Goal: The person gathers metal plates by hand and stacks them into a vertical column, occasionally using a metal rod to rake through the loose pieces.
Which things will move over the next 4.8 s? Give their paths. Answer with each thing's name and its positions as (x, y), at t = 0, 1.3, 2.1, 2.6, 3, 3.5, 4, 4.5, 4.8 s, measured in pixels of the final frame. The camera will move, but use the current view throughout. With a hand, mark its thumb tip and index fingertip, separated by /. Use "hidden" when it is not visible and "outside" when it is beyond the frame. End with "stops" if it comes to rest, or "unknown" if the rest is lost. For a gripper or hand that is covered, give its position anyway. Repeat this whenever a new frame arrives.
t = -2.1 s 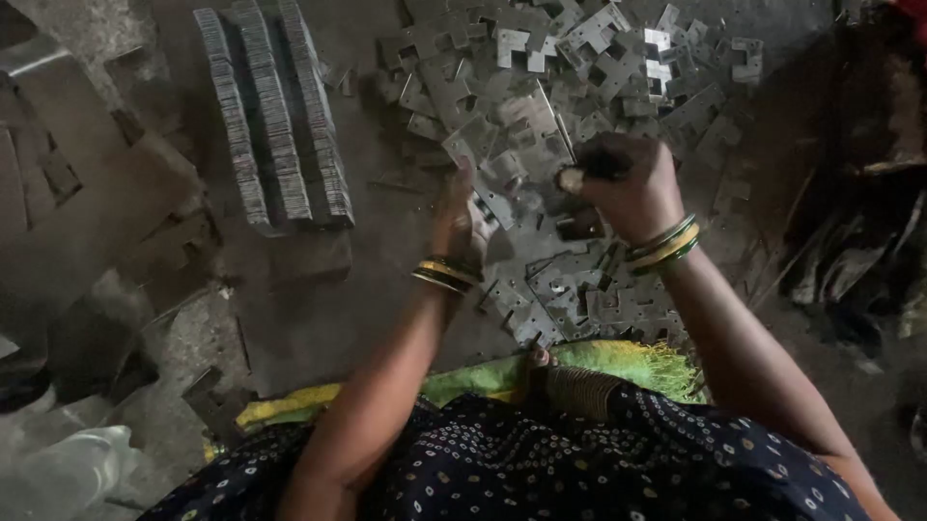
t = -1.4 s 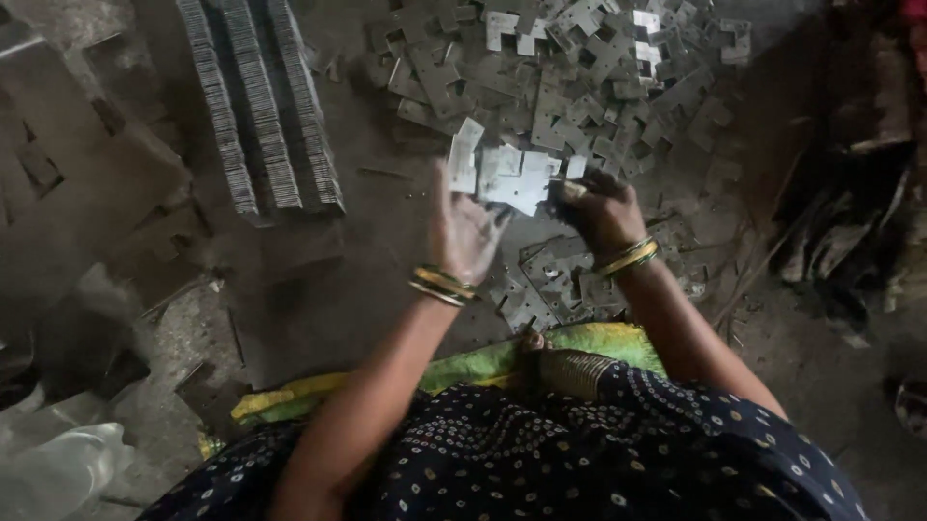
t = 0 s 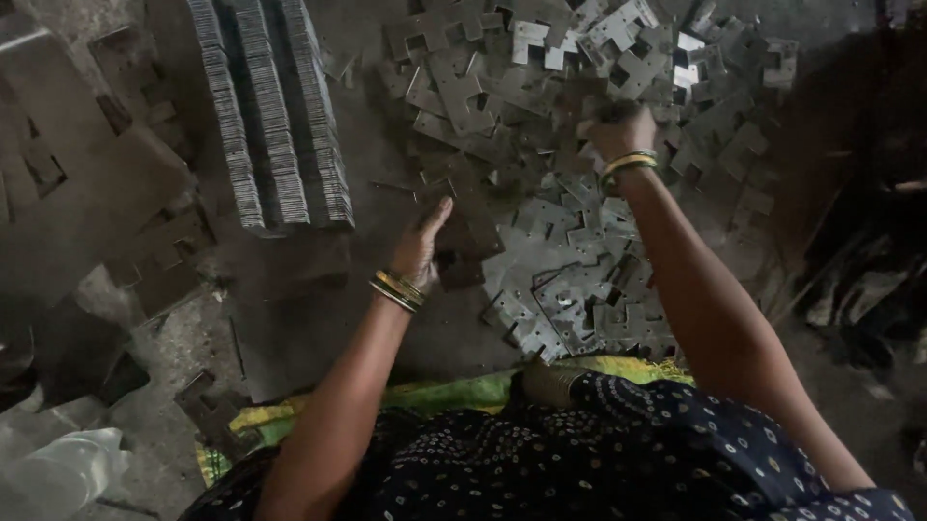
bunch of notched metal plates: (461, 232) (403, 216) (386, 226) (405, 231) (417, 229) (407, 226) (417, 227) (424, 234) (420, 234)
left hand: (440, 205)/(452, 198) (407, 201)/(402, 188) (382, 210)/(382, 197) (375, 206)/(396, 199) (386, 201)/(413, 194) (382, 198)/(411, 195) (381, 189)/(417, 192) (418, 214)/(429, 213) (370, 193)/(407, 181)
right hand: (591, 119)/(597, 114) (513, 114)/(495, 70) (479, 156)/(468, 121) (486, 184)/(468, 146) (479, 177)/(476, 139) (494, 115)/(524, 71) (518, 182)/(491, 158) (538, 158)/(524, 129) (512, 212)/(504, 177)

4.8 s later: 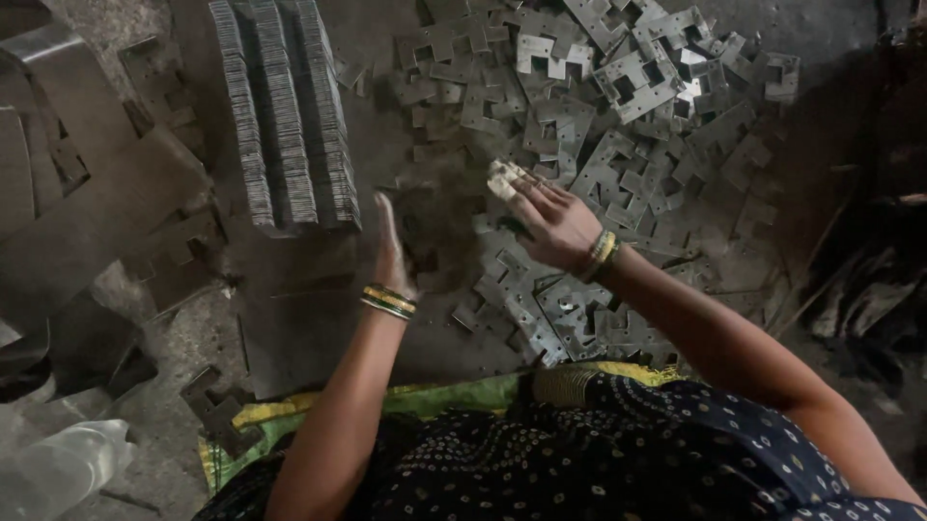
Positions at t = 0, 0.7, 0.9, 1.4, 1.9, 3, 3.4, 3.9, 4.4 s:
bunch of notched metal plates: (427, 243) (435, 233) (443, 230) (448, 235) (452, 232) (480, 257) (486, 263) (493, 257) (502, 265)
left hand: (379, 203)/(415, 192) (404, 211)/(415, 202) (417, 215)/(422, 207) (424, 215)/(438, 218) (433, 215)/(454, 216) (445, 215)/(488, 216) (464, 215)/(488, 216) (479, 221)/(499, 223) (490, 238)/(509, 240)
right hand: (517, 221)/(509, 187) (549, 185)/(537, 164) (548, 196)/(529, 181) (560, 168)/(585, 137) (541, 160)/(563, 149) (572, 258)/(556, 214) (600, 184)/(622, 170) (615, 170)/(616, 156) (639, 187)/(662, 187)

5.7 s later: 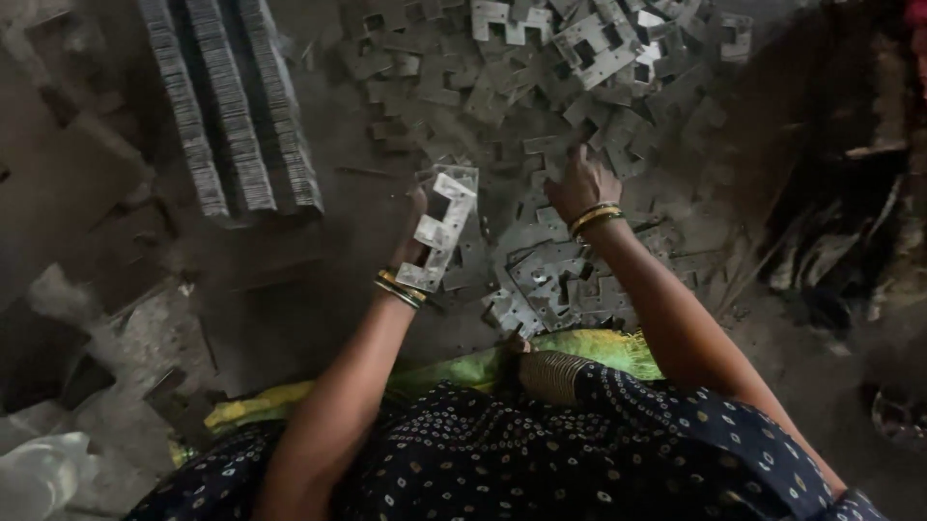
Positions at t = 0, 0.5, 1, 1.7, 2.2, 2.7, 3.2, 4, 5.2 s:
bunch of notched metal plates: (445, 229) (436, 231) (436, 226) (399, 230) (409, 222) (397, 220) (412, 230) (397, 189) (271, 233)
left hand: (413, 193)/(451, 185) (430, 218)/(448, 216) (416, 205)/(433, 204) (365, 211)/(389, 197) (371, 209)/(382, 194) (373, 216)/(397, 202) (369, 201)/(409, 192) (389, 200)/(389, 191) (254, 270)/(160, 207)
right hand: (547, 183)/(574, 154) (562, 163)/(560, 144) (485, 197)/(480, 175) (532, 201)/(531, 187) (475, 163)/(494, 130) (517, 184)/(511, 172) (472, 172)/(452, 175) (444, 198)/(419, 91) (306, 252)/(294, 182)

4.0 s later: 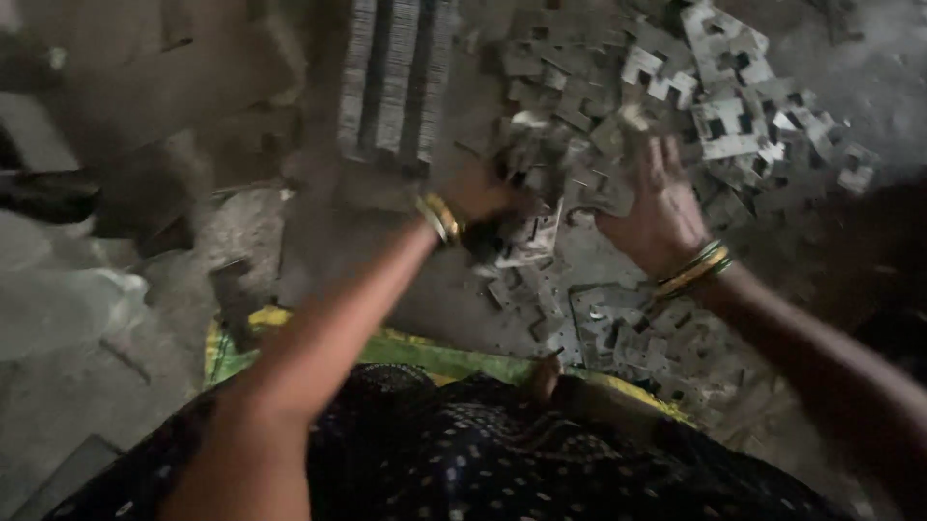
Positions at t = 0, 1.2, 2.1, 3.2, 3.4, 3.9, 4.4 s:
bunch of notched metal plates: (524, 195) (398, 191) (431, 205) stops
bunch of notched metal plates: hidden hidden hidden (624, 55) (612, 67) (587, 158) (592, 179)
left hand: (527, 201)/(524, 194) (377, 216)/(339, 132) (414, 206)/(391, 110) (607, 78)/(608, 35) (601, 78)/(597, 62) (579, 180)/(587, 164) (589, 192)/(591, 180)
right hand: (595, 216)/(631, 117) (428, 218)/(453, 154) (471, 222)/(495, 177) (668, 216)/(674, 189) (679, 167)/(695, 164) (662, 168)/(687, 165) (741, 218)/(737, 208)

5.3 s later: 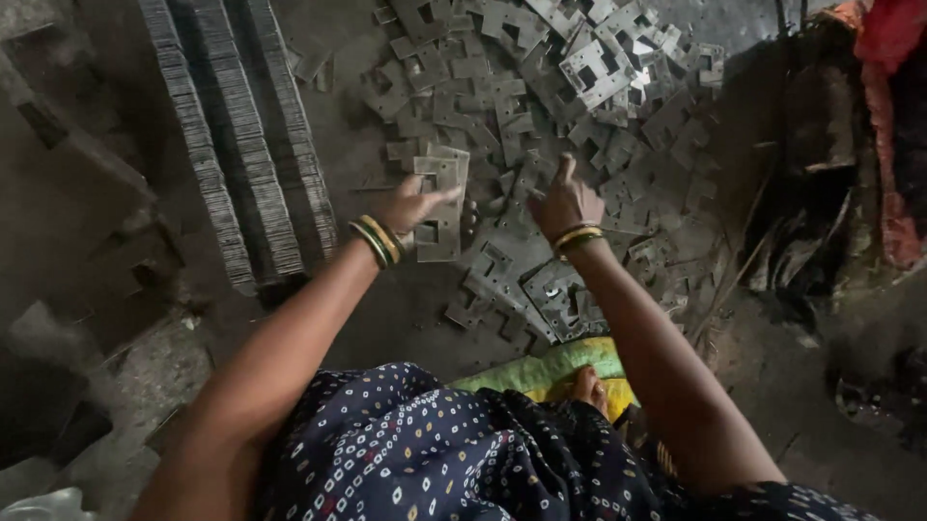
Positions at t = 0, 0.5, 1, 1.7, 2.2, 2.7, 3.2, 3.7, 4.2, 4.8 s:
bunch of notched metal plates: (440, 205) (439, 188) (440, 186) (405, 200) (393, 199) (390, 195) (398, 202) (402, 208) (388, 199) (381, 194)
left hand: (455, 192)/(435, 174) (401, 146)/(421, 138) (413, 162)/(420, 168) (354, 146)/(425, 162) (397, 175)/(412, 178) (382, 159)/(399, 162) (395, 166)/(409, 169) (366, 150)/(397, 157) (336, 155)/(369, 145) (346, 144)/(363, 133)
right hand: (534, 196)/(570, 160) (507, 181)/(515, 158) (529, 199)/(526, 179) (475, 190)/(458, 159) (529, 149)/(542, 121) (439, 127)/(449, 87) (499, 134)/(514, 122) (482, 194)/(495, 149) (459, 134)/(468, 86) (456, 171)/(457, 139)

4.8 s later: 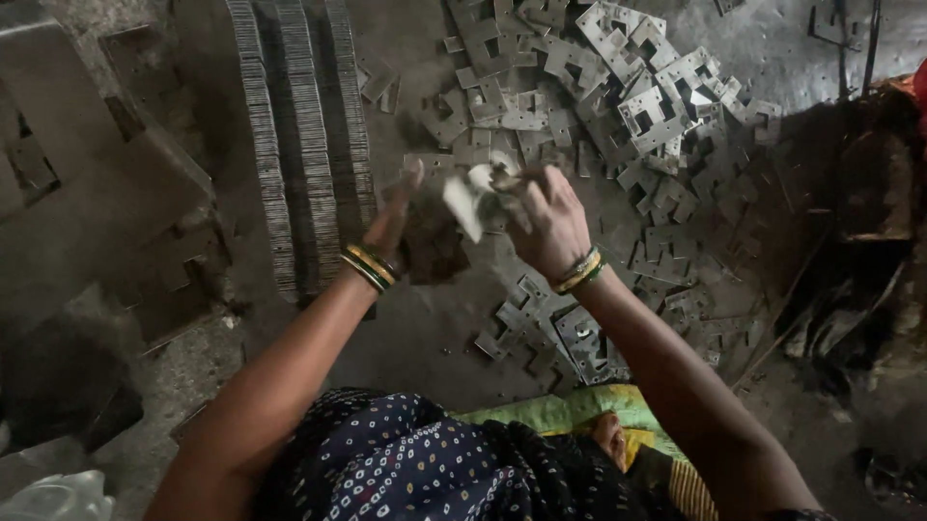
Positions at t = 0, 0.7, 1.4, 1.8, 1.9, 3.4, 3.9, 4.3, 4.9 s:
bunch of notched metal plates: (432, 220) (421, 209) (422, 208) (421, 202) (423, 208) (416, 198) (421, 207) (418, 202) (442, 205)
left hand: (411, 171)/(421, 162) (418, 180)/(429, 179) (413, 181)/(427, 173) (407, 175)/(427, 178) (412, 176)/(424, 182) (401, 165)/(404, 157) (391, 168)/(409, 166) (405, 187)/(422, 189) (425, 197)/(444, 197)
right hand: (508, 208)/(514, 179) (519, 152)/(533, 135) (521, 179)/(507, 147) (495, 159)/(481, 128) (492, 146)/(472, 107) (491, 208)/(474, 188) (508, 176)/(505, 135) (498, 173)/(528, 156) (484, 162)/(470, 128)

